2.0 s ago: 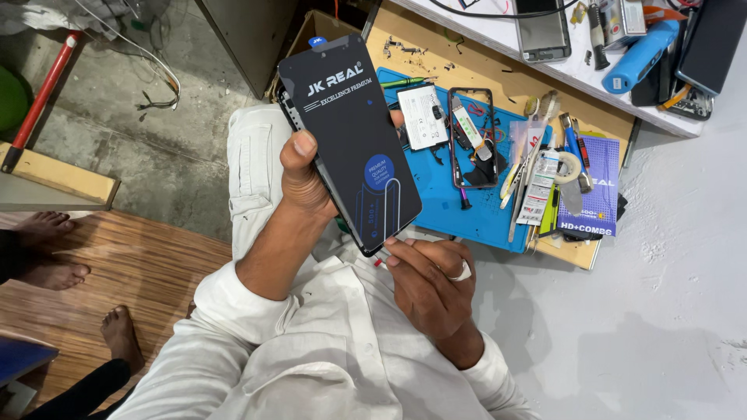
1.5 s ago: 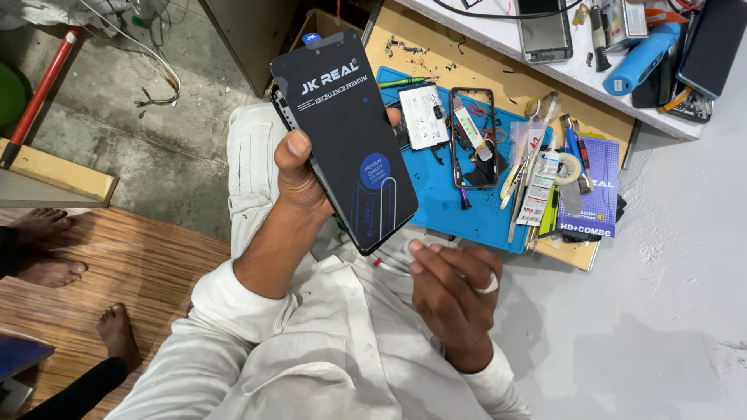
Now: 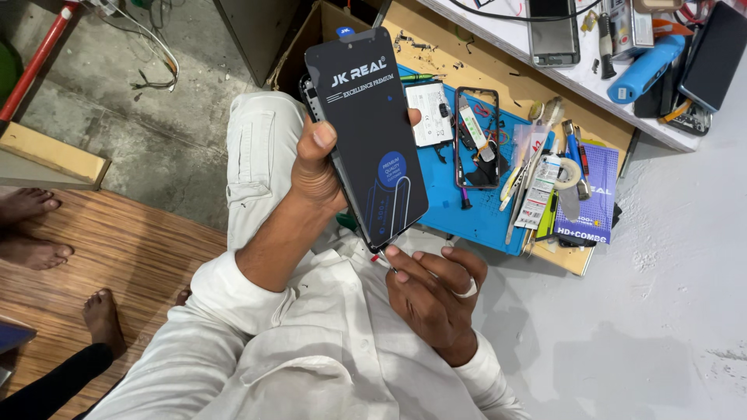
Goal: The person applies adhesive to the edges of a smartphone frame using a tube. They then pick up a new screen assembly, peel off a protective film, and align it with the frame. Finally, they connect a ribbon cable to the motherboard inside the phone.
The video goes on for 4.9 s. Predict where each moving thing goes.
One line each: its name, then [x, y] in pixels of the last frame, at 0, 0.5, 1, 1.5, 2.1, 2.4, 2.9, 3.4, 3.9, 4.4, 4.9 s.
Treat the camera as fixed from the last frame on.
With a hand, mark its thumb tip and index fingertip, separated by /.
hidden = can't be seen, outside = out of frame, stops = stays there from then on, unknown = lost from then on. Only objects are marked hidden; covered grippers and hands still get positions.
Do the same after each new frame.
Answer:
black JK REAL screen assembly: [366, 138] [362, 135] [361, 133] [364, 143] [393, 163] [395, 169] [405, 168] [404, 168] [404, 166] [409, 166] [411, 169]
smartphone frame with motherboard: [360, 147] [355, 146] [353, 143] [360, 154] [387, 172] [389, 178] [399, 173] stops
clear protective film with blue tab: hidden [395, 252] [393, 247] [565, 172] [563, 179] stops
left hand: [335, 128]/[390, 91] [329, 133]/[382, 84] [325, 130]/[387, 96] [314, 111]/[396, 100] [358, 129]/[423, 123] [366, 137]/[427, 126] [370, 120]/[431, 123] [368, 119]/[431, 121] [370, 113]/[424, 114] [371, 109]/[430, 114] [375, 107]/[435, 115]
right hand: [399, 257]/[405, 282] [397, 269]/[408, 289] [408, 252]/[416, 271] [541, 179]/[583, 161] [387, 242]/[423, 97] [387, 241]/[412, 96] [391, 233]/[416, 108] [389, 238]/[421, 116] [391, 235]/[421, 118] [391, 232]/[427, 121] [395, 236]/[435, 128]

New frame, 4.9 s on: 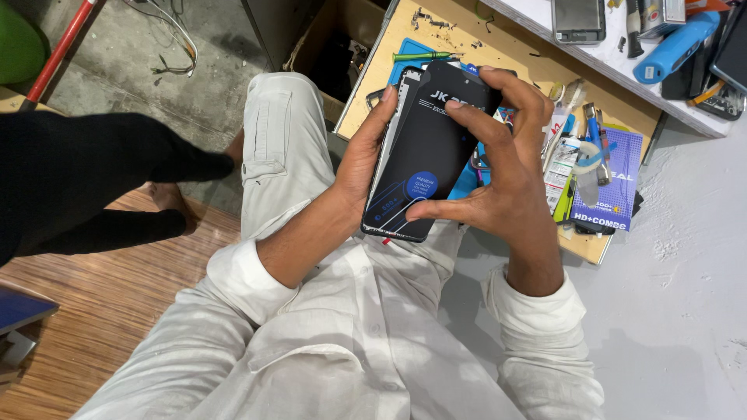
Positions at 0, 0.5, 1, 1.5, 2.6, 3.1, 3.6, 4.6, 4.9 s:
black JK REAL screen assembly: [425, 153] [423, 156] [420, 154] [412, 155] [343, 103] [353, 100] [373, 98] [418, 94] [420, 98]
smartphone frame with motherboard: [412, 155] [413, 157] [413, 156] [406, 159] [339, 108] [348, 106] [368, 105] [411, 104] [413, 106]
clear protective film with blue tab: [588, 165] [588, 165] [588, 165] [588, 165] [601, 155] [612, 175] [643, 188] [469, 202] [466, 209]
left hand: [388, 88]/[451, 97] [390, 90]/[451, 100] [389, 87]/[453, 101] [371, 98]/[443, 114] [297, 62]/[367, 76] [308, 54]/[372, 59] [332, 42]/[400, 55] [363, 47]/[445, 44] [367, 50]/[447, 46]
right hand: [407, 222]/[452, 108] [405, 222]/[449, 111] [396, 223]/[438, 105] [391, 216]/[429, 100] [605, 164]/[650, 136] [630, 169]/[640, 159] [635, 178]/[676, 172] [446, 216]/[449, 200] [447, 221]/[444, 207]

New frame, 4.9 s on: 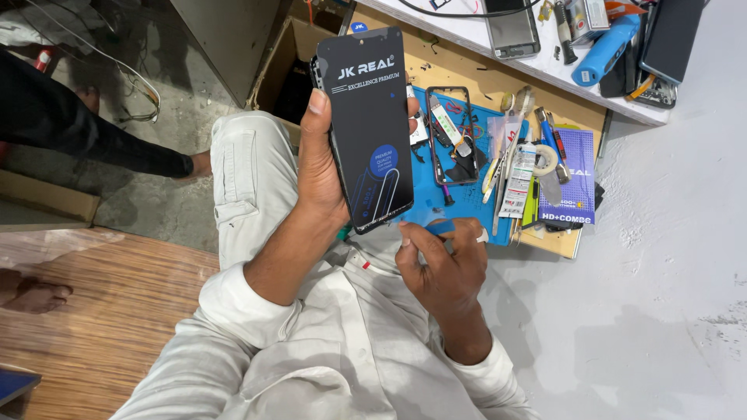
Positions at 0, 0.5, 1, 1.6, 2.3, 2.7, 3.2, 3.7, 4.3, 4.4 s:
black JK REAL screen assembly: [368, 128] [368, 130] [367, 134] [365, 135] [361, 138] [359, 141] [353, 139] [356, 141] stops
smartphone frame with motherboard: [363, 136] [362, 138] [362, 142] [358, 143] [356, 146] [355, 148] [349, 146] [351, 148] stops
clear protective film with blue tab: [425, 225] [425, 224] [408, 226] [389, 236] [396, 234] [415, 229] [432, 223] [414, 227] [388, 241] [394, 247]
left hand: [311, 93]/[387, 80] [309, 96]/[387, 82] [313, 102]/[383, 89] [312, 108]/[365, 84] [304, 107]/[374, 92] [300, 106]/[381, 93] [291, 99]/[375, 92] [295, 101]/[380, 94] [300, 110]/[374, 97] [299, 108]/[371, 95]
right hand: [413, 237]/[407, 225] [411, 231]/[409, 225] [397, 230]/[387, 223] [382, 240]/[371, 236] [388, 240]/[376, 235] [404, 236]/[392, 231] [418, 235]/[412, 228] [403, 238]/[388, 232] [384, 248]/[370, 240] [385, 256]/[374, 249]

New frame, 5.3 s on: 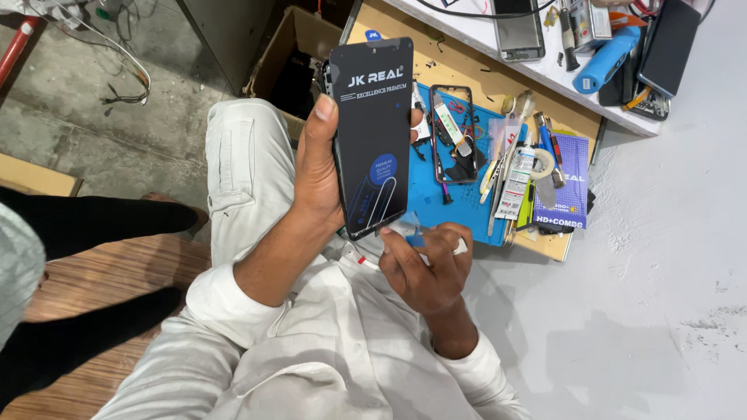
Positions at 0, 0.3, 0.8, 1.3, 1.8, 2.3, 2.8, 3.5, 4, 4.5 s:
black JK REAL screen assembly: [373, 135] [368, 133] [360, 132] [336, 121] [392, 154] [387, 157] [390, 163] [398, 166] [406, 168] [397, 169]
smartphone frame with motherboard: [369, 142] [363, 140] [356, 140] [331, 128] [389, 159] [383, 162] [385, 166] stops
clear protective film with blue tab: [410, 232] [413, 225] [434, 227] [555, 166] [549, 171] [541, 178] stops
left hand: [320, 98]/[394, 93] [313, 97]/[393, 91] [303, 91]/[386, 86] [279, 81]/[361, 79] [353, 100]/[419, 114] [350, 107]/[409, 112] [353, 110]/[415, 118] [362, 111]/[415, 115] [364, 109]/[420, 116] [368, 106]/[421, 115]
right hand: [393, 238]/[386, 232] [403, 235]/[390, 228] [418, 237]/[414, 231] [557, 169]/[581, 148] [449, 211]/[513, 122] [376, 224]/[403, 81] [378, 227]/[405, 98] [379, 228]/[411, 109] [386, 230]/[446, 119] [381, 234]/[432, 110]

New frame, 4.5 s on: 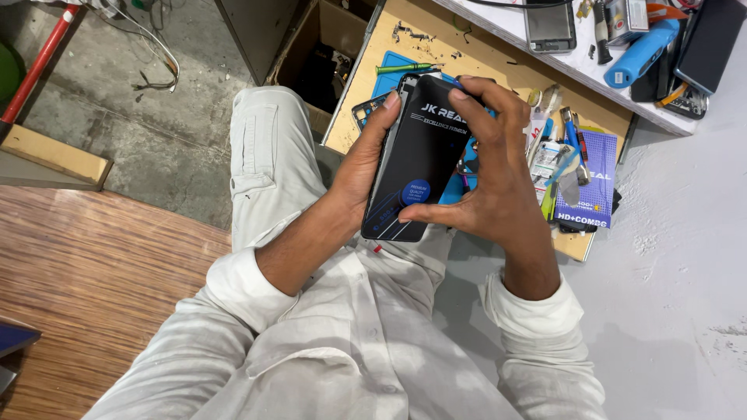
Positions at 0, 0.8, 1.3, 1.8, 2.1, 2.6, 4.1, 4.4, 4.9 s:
black JK REAL screen assembly: [418, 159] [411, 157] [408, 160] [408, 165] [406, 167] [406, 167] [413, 143] [415, 151] [407, 156]
smartphone frame with motherboard: [410, 160] [406, 157] [405, 162] [406, 167] [405, 168] [403, 169] [413, 144] [415, 152] [404, 147]
left hand: [390, 93]/[444, 104] [380, 94]/[438, 102] [378, 101]/[435, 102] [369, 108]/[433, 106] [364, 110]/[425, 103] [363, 108]/[418, 124] [397, 132]/[393, 110] [388, 118]/[397, 119] [339, 111]/[393, 91]
right hand: [399, 224]/[457, 97] [393, 225]/[431, 111] [389, 226]/[421, 117] [388, 230]/[423, 140] [386, 230]/[420, 139] [386, 231]/[406, 138] [442, 181]/[439, 176] [443, 190]/[445, 175] [434, 198]/[436, 182]

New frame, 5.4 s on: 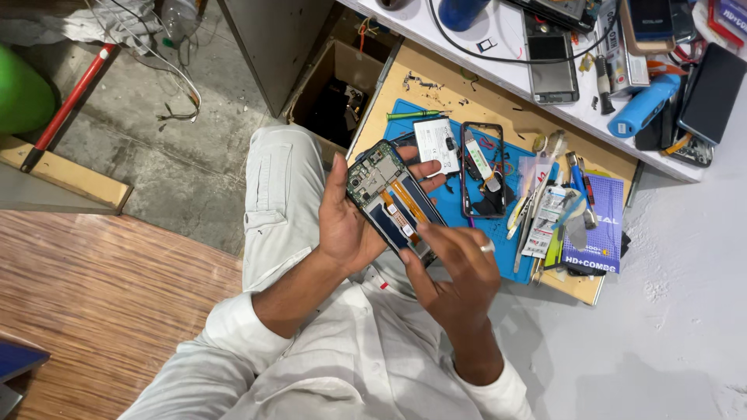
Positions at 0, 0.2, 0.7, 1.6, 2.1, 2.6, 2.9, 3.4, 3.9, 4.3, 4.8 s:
smartphone frame with motherboard: [394, 201] [389, 200] [388, 206] [385, 210] [389, 207] [385, 210] [384, 211] [385, 210] [382, 217] [391, 211] [407, 208]
orange ribbon cable with white label: [398, 217] [391, 210] [394, 212] [425, 246] [396, 226] [388, 222] [385, 220] [385, 223] [387, 227] [388, 221] [404, 217]
left hand: [331, 156]/[412, 151] [337, 170]/[414, 161] [345, 183]/[413, 168] [314, 164]/[401, 153] [337, 175]/[417, 168] [340, 184]/[412, 171] [340, 183]/[411, 172] [339, 183]/[411, 172] [316, 161]/[405, 158] [323, 153]/[393, 154] [403, 225]/[396, 170]
right hand: [401, 252]/[421, 229] [388, 223]/[401, 204] [391, 222]/[398, 206] [442, 243]/[450, 220] [393, 228]/[400, 211] [384, 225]/[392, 207] [385, 225]/[388, 208] [387, 235]/[382, 212] [423, 227]/[437, 198] [404, 249]/[422, 202] [407, 234]/[412, 222]

